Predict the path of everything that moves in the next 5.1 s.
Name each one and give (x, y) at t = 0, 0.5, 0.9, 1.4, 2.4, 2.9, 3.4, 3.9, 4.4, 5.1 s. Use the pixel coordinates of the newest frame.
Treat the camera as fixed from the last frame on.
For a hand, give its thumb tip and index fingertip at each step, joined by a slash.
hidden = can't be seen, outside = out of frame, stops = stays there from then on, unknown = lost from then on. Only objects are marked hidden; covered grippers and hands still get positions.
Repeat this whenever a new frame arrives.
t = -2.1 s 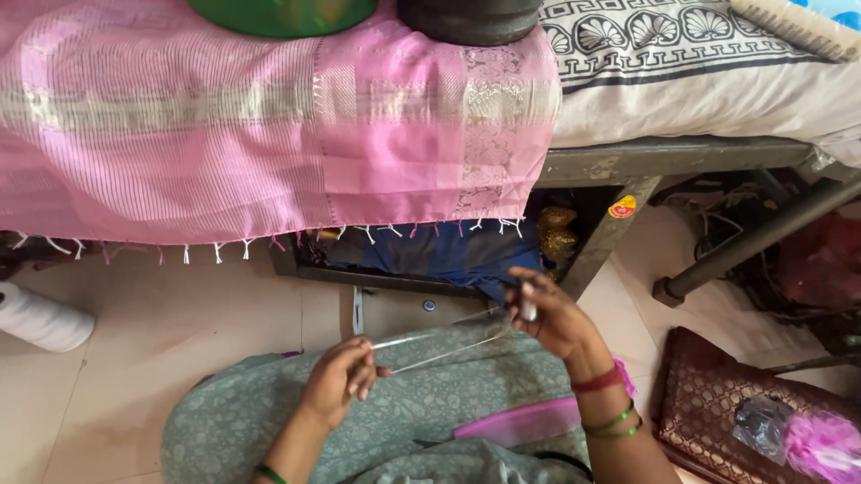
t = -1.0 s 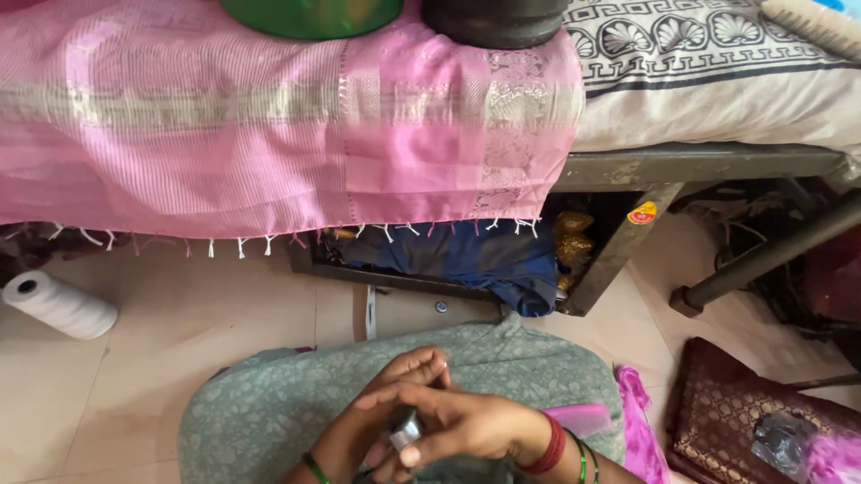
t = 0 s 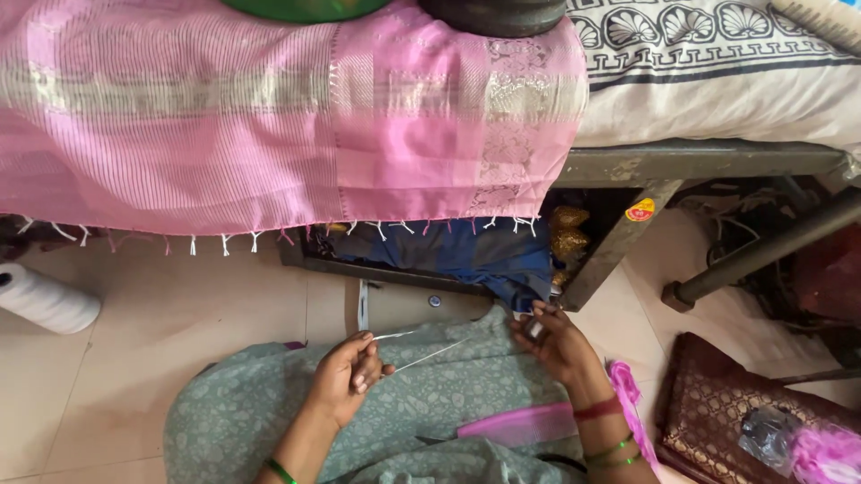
small spool of silver thread: (535, 328) (395, 455) (507, 311) (533, 337) (531, 306) (532, 342) (389, 471) (529, 288) (448, 402) (502, 340)
looped bundle of silver thread: (424, 344) (422, 348) (421, 352) (420, 333) (441, 360) (418, 357) (473, 374) (430, 327) (407, 348) (433, 366)
left hand: (365, 335)/(367, 354) (401, 342)/(409, 357) (385, 347)/(388, 365) (353, 323)/(357, 335) (390, 367)/(386, 389) (367, 349)/(369, 370) (425, 402)/(443, 393) (359, 323)/(362, 338) (362, 336)/(370, 345) (389, 378)/(390, 395)
right hand: (538, 311)/(536, 305) (393, 464)/(351, 419) (509, 294)/(489, 268) (538, 317)/(531, 309) (537, 296)/(517, 270) (540, 326)/(538, 322) (383, 483)/(346, 450) (531, 271)/(526, 261) (439, 399)/(431, 362) (508, 320)/(483, 285)

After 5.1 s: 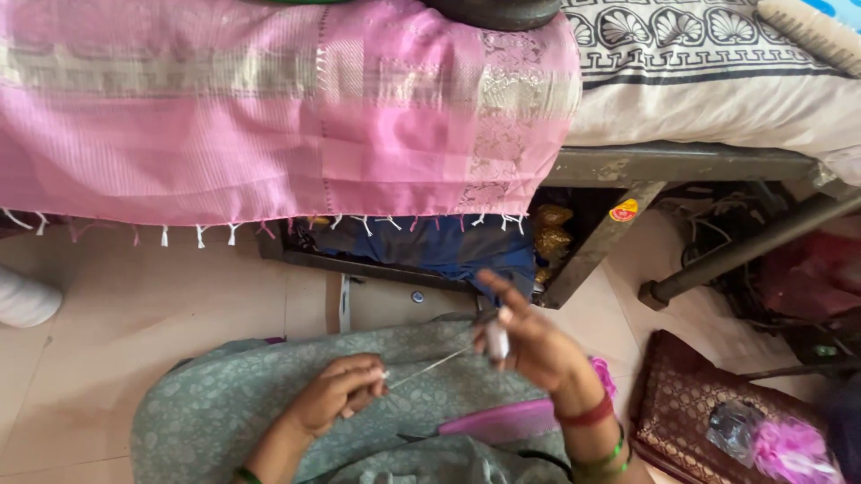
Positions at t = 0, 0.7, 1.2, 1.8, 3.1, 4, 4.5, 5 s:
small spool of silver thread: (496, 337) (528, 331) (524, 324) (518, 314) (560, 361) (531, 334) (494, 350) (464, 391)
looped bundle of silver thread: (425, 363) (413, 347) (416, 346) (421, 344) (417, 345) (411, 348) (409, 349) (437, 354)
left hand: (380, 374)/(381, 391) (345, 342)/(346, 362) (396, 363)/(404, 374) (356, 337)/(362, 353) (353, 340)/(355, 355) (352, 350)/(350, 368) (352, 343)/(355, 361) (399, 361)/(401, 377)
right hand: (502, 317)/(478, 281) (531, 318)/(528, 317) outside/(339, 451) (538, 284)/(504, 281) (605, 354)/(536, 329) (528, 316)/(526, 317) (495, 341)/(493, 312) (360, 483)/(330, 421)

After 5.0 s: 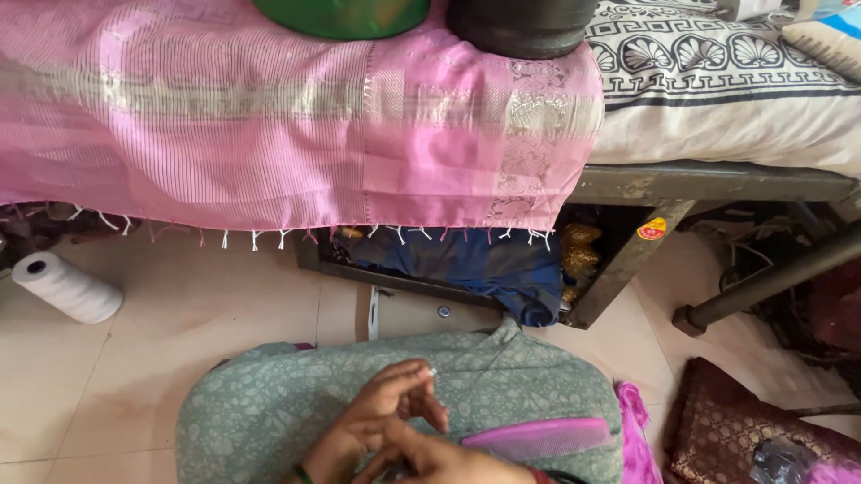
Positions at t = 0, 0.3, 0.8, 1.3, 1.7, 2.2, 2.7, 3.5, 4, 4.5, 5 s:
small spool of silver thread: (483, 400) (458, 433) (515, 402) (503, 373) (520, 352) (565, 347) (559, 379) (648, 388) (643, 342) (565, 348) (559, 323)
looped bundle of silver thread: (457, 363) (451, 368) (441, 375) (442, 372) (438, 370) (435, 366) (437, 365) (436, 368) (437, 369) (439, 371) (445, 372)
left hand: (419, 369)/(421, 386) (427, 391)/(440, 400) (405, 371)/(404, 395) (397, 365)/(396, 388) (395, 364)/(393, 387) (386, 360)/(389, 381) (387, 357)/(389, 382) (389, 363)/(388, 385) stops
right hand: outside/(352, 424) (443, 386)/(408, 363) (525, 344)/(480, 339) (489, 384)/(503, 347) (541, 344)/(518, 341) (595, 350)/(551, 319) (590, 384)/(546, 360) (691, 372)/(612, 339) (661, 318)/(624, 310) (564, 326)/(557, 331) (563, 309)/(560, 305)

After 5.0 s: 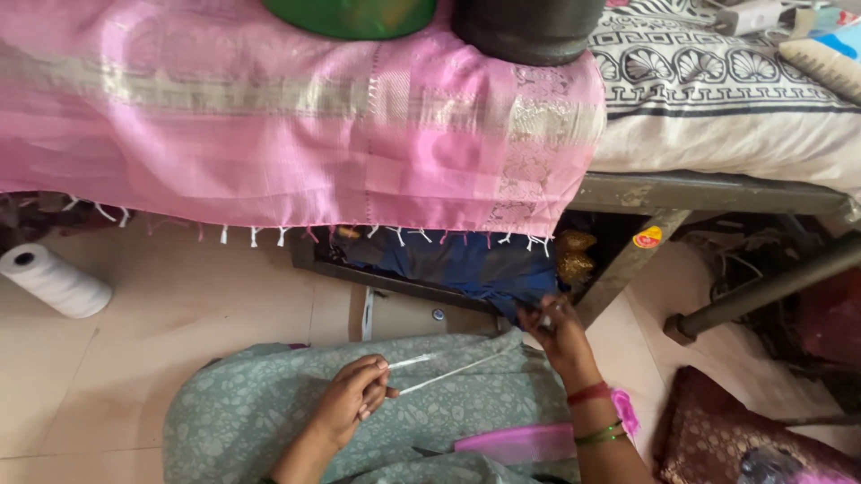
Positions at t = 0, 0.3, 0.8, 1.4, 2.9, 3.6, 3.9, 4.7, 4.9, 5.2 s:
small spool of silver thread: (545, 320) (540, 344) (459, 421) hidden (480, 397) (456, 465) (419, 472) (541, 340) (537, 355) (520, 364)
looped bundle of silver thread: (432, 367) (429, 364) (416, 367) (477, 369) (414, 358) (411, 359) (482, 358) (425, 357) (414, 359) (417, 362)
left hand: (378, 361)/(380, 382) (376, 361)/(378, 380) (372, 357)/(376, 375) (443, 377)/(455, 394) (365, 349)/(365, 367) (396, 334)/(397, 353) (454, 366)/(459, 378) (360, 351)/(359, 368) stops
right hand: (548, 306)/(546, 302) (537, 326)/(538, 324) (452, 421)/(446, 363) (415, 464)/(372, 412) (483, 359)/(472, 342) (461, 428)/(431, 383) (431, 452)/(382, 391) (544, 322)/(536, 319) (558, 325)/(537, 317) (526, 334)/(518, 319)

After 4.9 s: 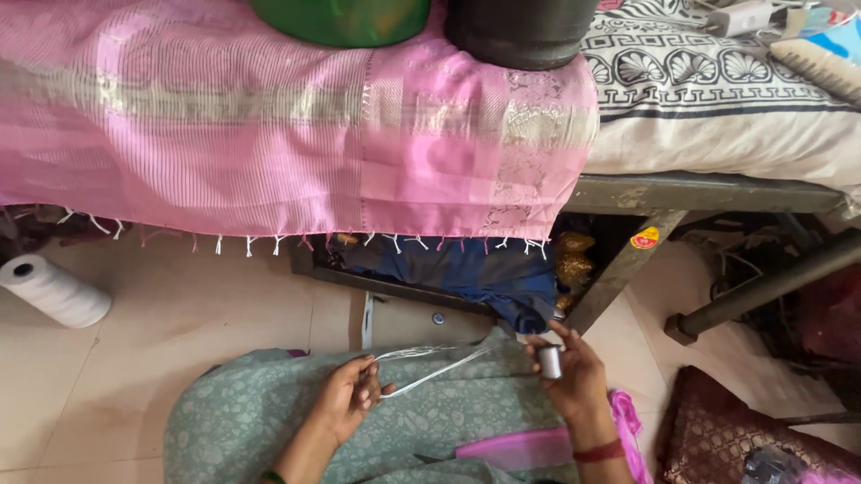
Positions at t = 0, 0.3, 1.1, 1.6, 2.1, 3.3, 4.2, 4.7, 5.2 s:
small spool of silver thread: (549, 362) (532, 370) (505, 377) (466, 411) (392, 474) (555, 360) (450, 426) (440, 472) (534, 334)
looped bundle of silver thread: (425, 364) (428, 367) (423, 365) (426, 368) (469, 374) (427, 365) (417, 375) (435, 373) (450, 371)
left hand: (370, 357)/(370, 373) (374, 361)/(374, 377) (371, 356)/(370, 375) (377, 356)/(376, 375) (437, 392)/(438, 416) (373, 358)/(373, 375) (382, 357)/(386, 371) (428, 392)/(440, 395) (393, 374)/(397, 396)
right hand: (570, 331)/(548, 323) (537, 340)/(529, 326) (491, 386)/(490, 356) (465, 420)/(451, 379) (452, 416)/(429, 412) (550, 345)/(550, 344) (444, 448)/(436, 361) (432, 453)/(393, 371) (549, 314)/(533, 300)

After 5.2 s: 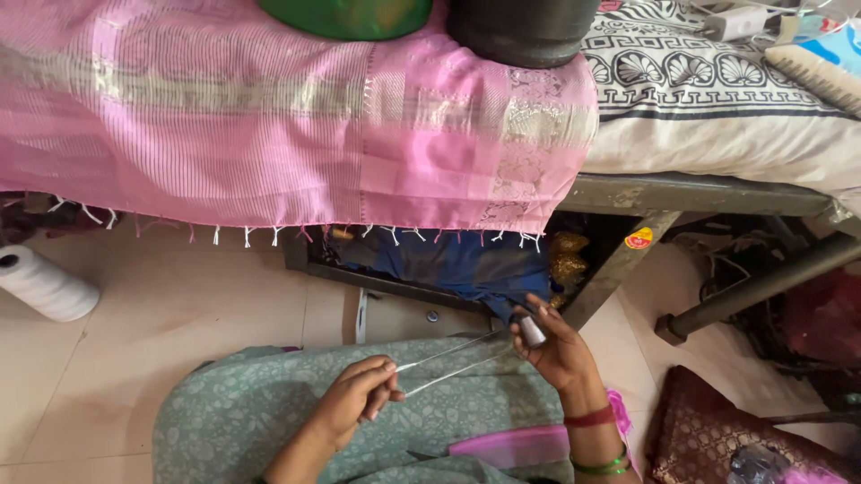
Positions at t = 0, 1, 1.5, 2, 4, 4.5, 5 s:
small spool of silver thread: (530, 329) (515, 366) (517, 352) (519, 315) hidden (444, 450) (444, 450)
looped bundle of silver thread: (447, 364) (428, 365) (427, 360) (421, 359) (462, 373) (432, 355) (428, 357)
left hand: (390, 366)/(393, 388) (378, 356)/(379, 374) (379, 351)/(380, 368) (381, 349)/(382, 365) (438, 401)/(435, 422) (387, 355)/(387, 376) (364, 345)/(364, 364)
right hand: (545, 309)/(530, 296) (525, 352)/(513, 333) (510, 370)/(511, 328) (508, 331)/(519, 307) (510, 460)/(464, 442) (556, 336)/(553, 312) (517, 334)/(517, 335)

